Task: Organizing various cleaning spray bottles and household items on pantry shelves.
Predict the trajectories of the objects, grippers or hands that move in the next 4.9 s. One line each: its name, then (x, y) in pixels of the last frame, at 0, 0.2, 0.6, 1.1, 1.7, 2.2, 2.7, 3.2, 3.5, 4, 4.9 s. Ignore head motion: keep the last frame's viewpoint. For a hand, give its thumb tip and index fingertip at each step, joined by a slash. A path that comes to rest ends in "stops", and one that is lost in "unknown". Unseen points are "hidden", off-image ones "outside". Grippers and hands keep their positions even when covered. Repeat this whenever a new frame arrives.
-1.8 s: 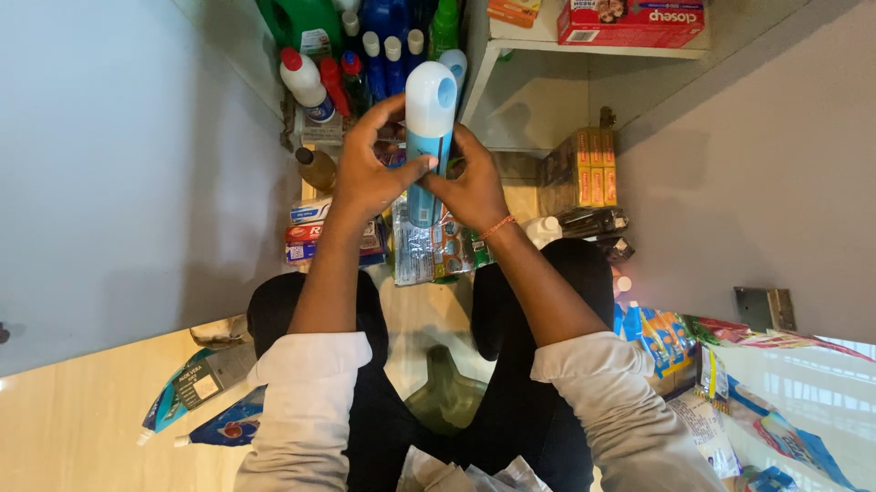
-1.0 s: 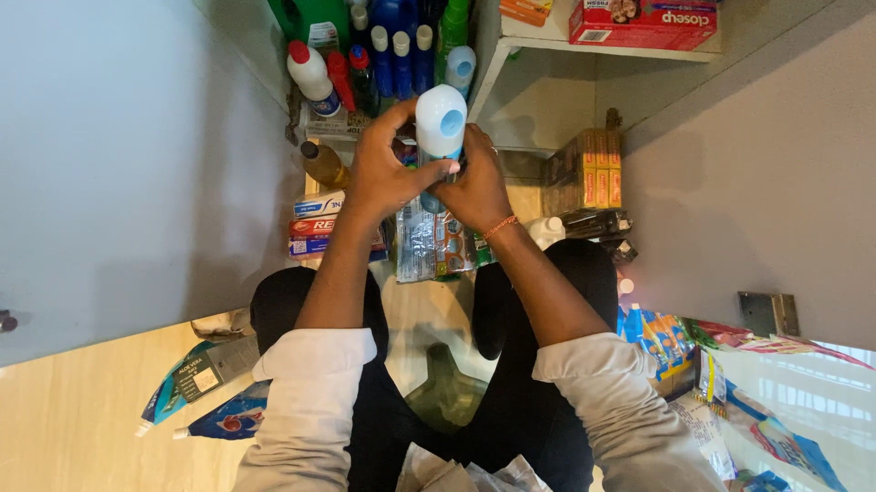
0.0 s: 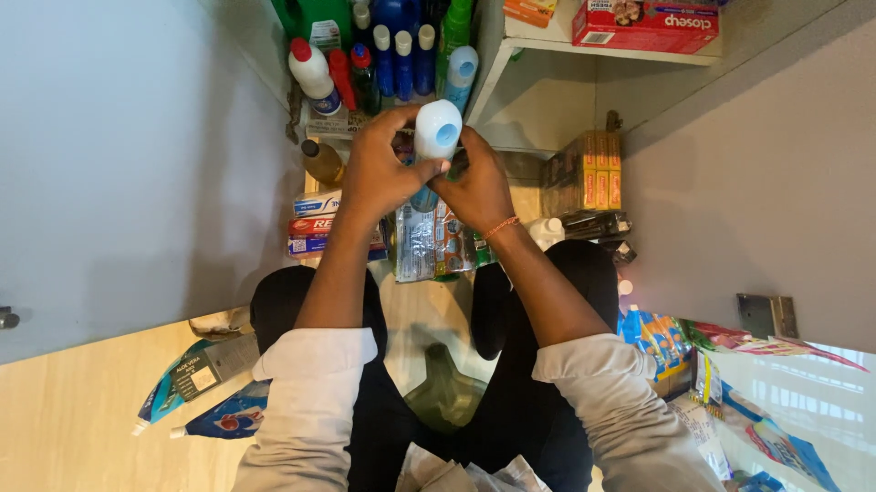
light blue air freshener can: (434, 148) (436, 146) (436, 150) (439, 142) (428, 134) (429, 70) (433, 70) (435, 89) (434, 87) (441, 79) (448, 88)
left hand: (447, 165)/(429, 107) (447, 160)/(427, 105) (447, 165)/(430, 105) (441, 163)/(432, 99) (434, 153)/(416, 92) (434, 77)/(413, 20) (436, 74)/(425, 35) (430, 86)/(425, 51) (434, 82)/(427, 42) (432, 79)/(432, 39) (549, 292)/(567, 265)
right hand: (429, 173)/(443, 130) (427, 168)/(444, 126) (429, 174)/(447, 136) (430, 177)/(443, 134) (424, 156)/(443, 102) (426, 82)/(441, 20) (440, 71)/(432, 22) (439, 82)/(437, 49) (442, 80)/(439, 46) (457, 69)/(455, 38) (640, 277)/(640, 252)

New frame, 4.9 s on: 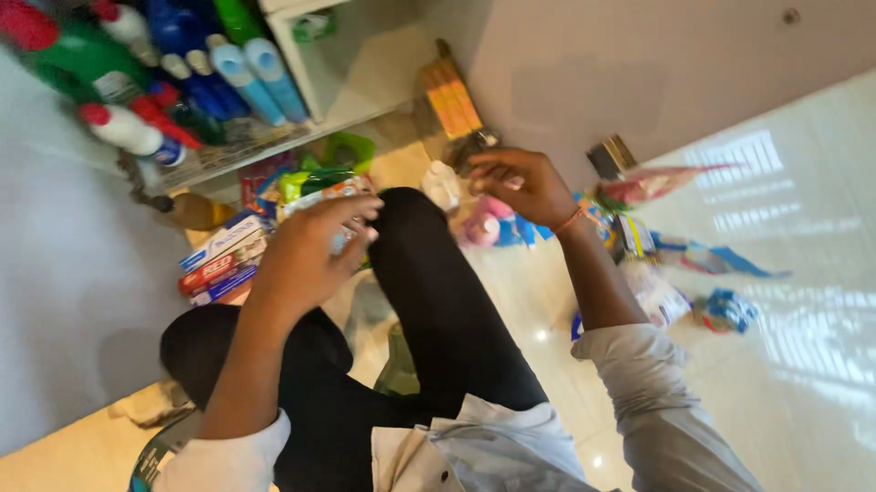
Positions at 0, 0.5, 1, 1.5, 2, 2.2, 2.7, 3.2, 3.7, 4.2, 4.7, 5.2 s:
blue trigger spray bottle: (548, 230) (548, 230) (548, 230) (549, 231) (551, 252) (561, 245) (402, 128) (305, 97) (310, 126) (236, 158) (202, 161) (177, 204)
left hand: (369, 240)/(376, 207) (466, 220)/(475, 199) (490, 218)/(497, 204) (486, 220)/(490, 207) (482, 221)/(489, 206) (491, 232)/(500, 202) (430, 190)/(408, 142) (278, 147)/(225, 112) (238, 171)/(227, 148) (198, 161)/(181, 146) (130, 168)/(137, 145) (94, 195)/(132, 162)
right hand: (483, 185)/(473, 162) (563, 239)/(561, 230) (488, 252)/(525, 231) (533, 241)/(550, 235) (571, 251)/(583, 244) (591, 235)/(606, 225) (386, 91)/(372, 23) (285, 113)/(238, 69) (275, 148)/(267, 127) (228, 223)/(194, 126) (202, 212)/(203, 191) (205, 286)/(165, 206)

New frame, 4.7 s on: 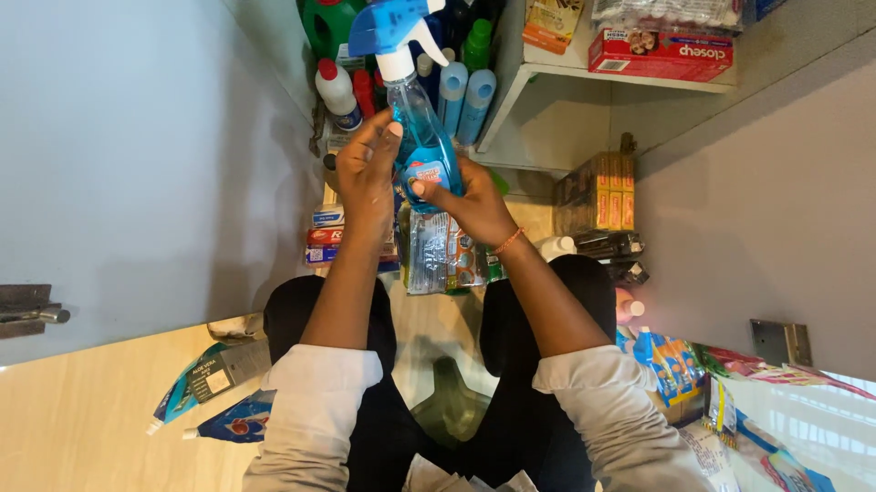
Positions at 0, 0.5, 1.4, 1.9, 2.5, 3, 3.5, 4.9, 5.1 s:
blue trigger spray bottle: (420, 141) (386, 165) (397, 156) (369, 170) (375, 179) (396, 160) (423, 147) (432, 163) (438, 164)
left hand: (395, 129)/(402, 113) (359, 137)/(396, 125) (373, 133)/(376, 112) (330, 131)/(354, 124) (331, 132)/(361, 130) (361, 133)/(376, 122) (406, 143)/(400, 115) (445, 160)/(410, 145) (445, 160)/(419, 140)
right hand: (420, 187)/(420, 168) (391, 247)/(393, 168) (394, 211)/(429, 163) (410, 273)/(401, 236) (401, 256)/(384, 205) (395, 214)/(401, 175) (411, 199)/(418, 144) (423, 189)/(423, 173) (425, 186)/(423, 169)

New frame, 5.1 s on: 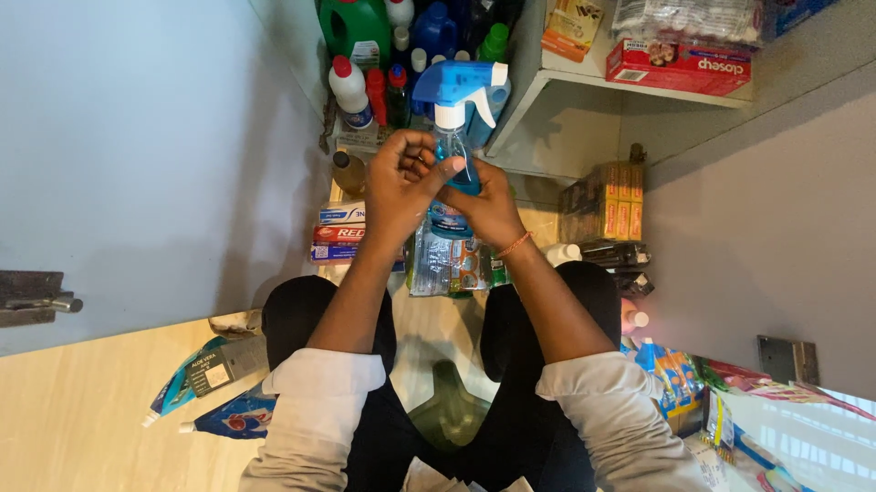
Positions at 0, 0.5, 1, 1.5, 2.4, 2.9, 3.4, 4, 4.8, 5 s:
left hand: (462, 164)/(436, 142) (444, 155)/(440, 145) (444, 156)/(443, 142) (445, 158)/(445, 143) (446, 160)/(443, 145) (448, 161)/(445, 143) (447, 162)/(446, 145) (453, 161)/(435, 141) (443, 142)/(414, 114) (432, 135)/(373, 90)
right hand: (439, 189)/(438, 171) (437, 192)/(439, 178) (436, 196)/(437, 180) (437, 200)/(440, 184) (438, 201)/(438, 178) (439, 202)/(439, 182) (438, 204)/(440, 183) (441, 211)/(435, 173) (468, 191)/(431, 177) (436, 199)/(442, 155)

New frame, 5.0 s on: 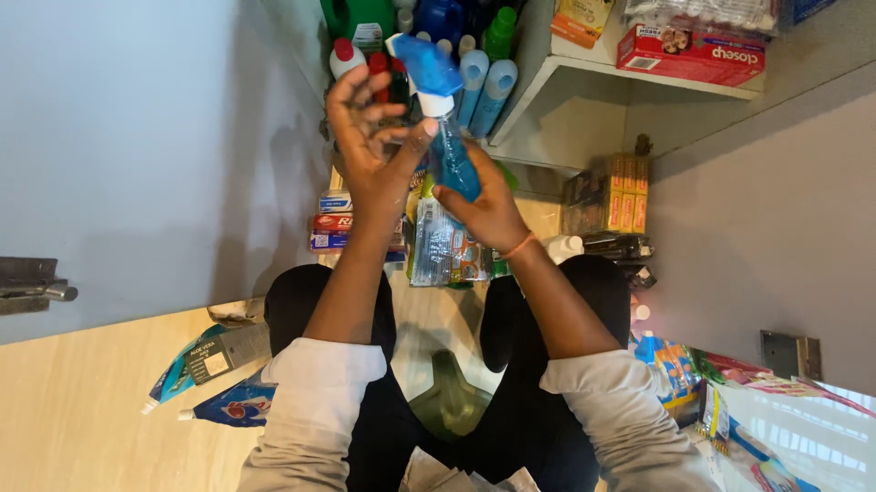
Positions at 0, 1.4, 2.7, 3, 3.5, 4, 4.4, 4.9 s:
blue trigger spray bottle: (450, 150) (433, 203) (452, 165) (456, 163) (456, 165) (444, 174) (446, 167) (450, 164)
left hand: (433, 124)/(372, 77) (453, 164)/(469, 157) (468, 142)/(459, 114) (459, 142)/(409, 92) (463, 150)/(398, 92) (462, 162)/(424, 92) (426, 132)/(416, 86) (457, 143)/(446, 112)
right hand: (437, 190)/(442, 145) (448, 252)/(410, 214) (428, 192)/(450, 131) (429, 190)/(445, 139) (430, 195)/(440, 152) (425, 205)/(432, 160) (424, 202)/(430, 160) (433, 193)/(468, 132)

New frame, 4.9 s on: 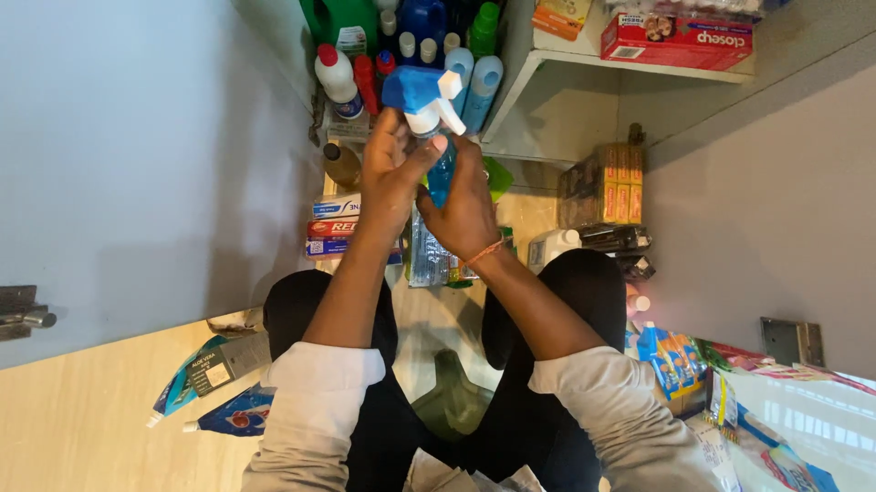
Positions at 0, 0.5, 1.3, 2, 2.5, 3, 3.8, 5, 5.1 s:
blue trigger spray bottle: (437, 164) (426, 173) (423, 197) (422, 224) (413, 183) (414, 188) (420, 200) stops
left hand: (441, 143)/(430, 112) (434, 133)/(425, 120) (424, 154)/(430, 149) (420, 190)/(420, 189) (419, 122)/(408, 109) (425, 128)/(403, 103) (344, 108)/(391, 98) (332, 104)/(363, 78) (336, 108)/(363, 81)
right hand: (422, 194)/(453, 131) (415, 201)/(445, 147) (431, 245)/(413, 183) (448, 266)/(399, 233) (409, 216)/(410, 202) (410, 210)/(407, 194) (423, 222)/(408, 209) (420, 220)/(411, 200) (423, 223)/(408, 200)

